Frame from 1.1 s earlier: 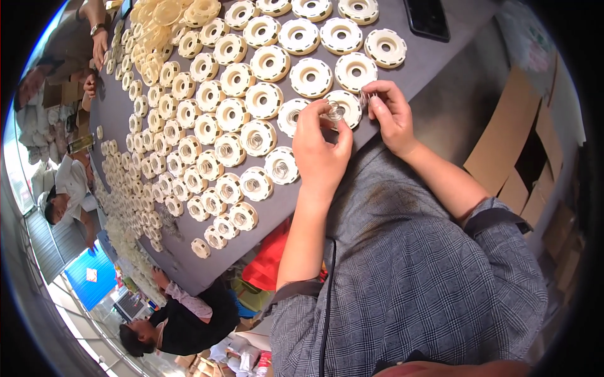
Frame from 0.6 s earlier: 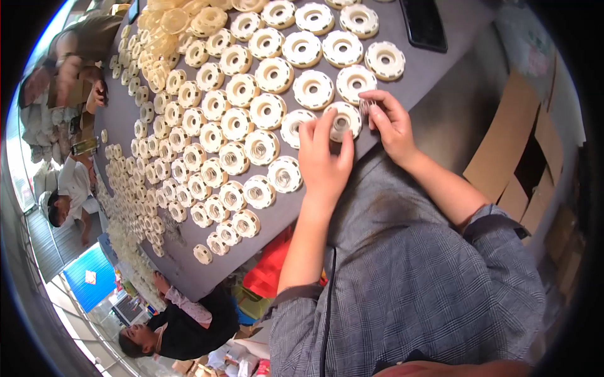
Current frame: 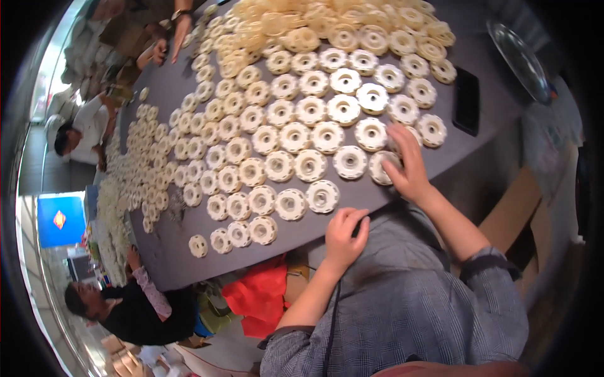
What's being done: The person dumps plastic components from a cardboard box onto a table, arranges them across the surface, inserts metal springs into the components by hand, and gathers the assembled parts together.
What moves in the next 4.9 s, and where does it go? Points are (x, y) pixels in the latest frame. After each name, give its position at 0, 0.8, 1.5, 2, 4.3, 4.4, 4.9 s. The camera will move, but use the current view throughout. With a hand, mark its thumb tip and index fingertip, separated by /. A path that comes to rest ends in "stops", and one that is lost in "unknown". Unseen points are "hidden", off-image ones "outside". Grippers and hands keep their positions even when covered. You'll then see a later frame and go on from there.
batch of white plastic wheels: (266, 170) (266, 170) (271, 179) (231, 113) (215, 63) (215, 63) hidden
cluster of white plastic wheels: hidden hidden hidden hidden (282, 172) (282, 172) (264, 155)
left hand: (366, 220)/(365, 213) (287, 233)/(266, 229) (272, 243)/(226, 217) (189, 134)/(165, 129) (291, 222)/(263, 196) (306, 230)/(275, 198) (257, 195)/(224, 182)
right hand: (385, 162)/(390, 131) (329, 173)/(317, 161) (327, 219)/(292, 183) (254, 99)/(253, 74) (335, 198)/(315, 160) (338, 207)/(317, 169) (295, 173)/(281, 149)

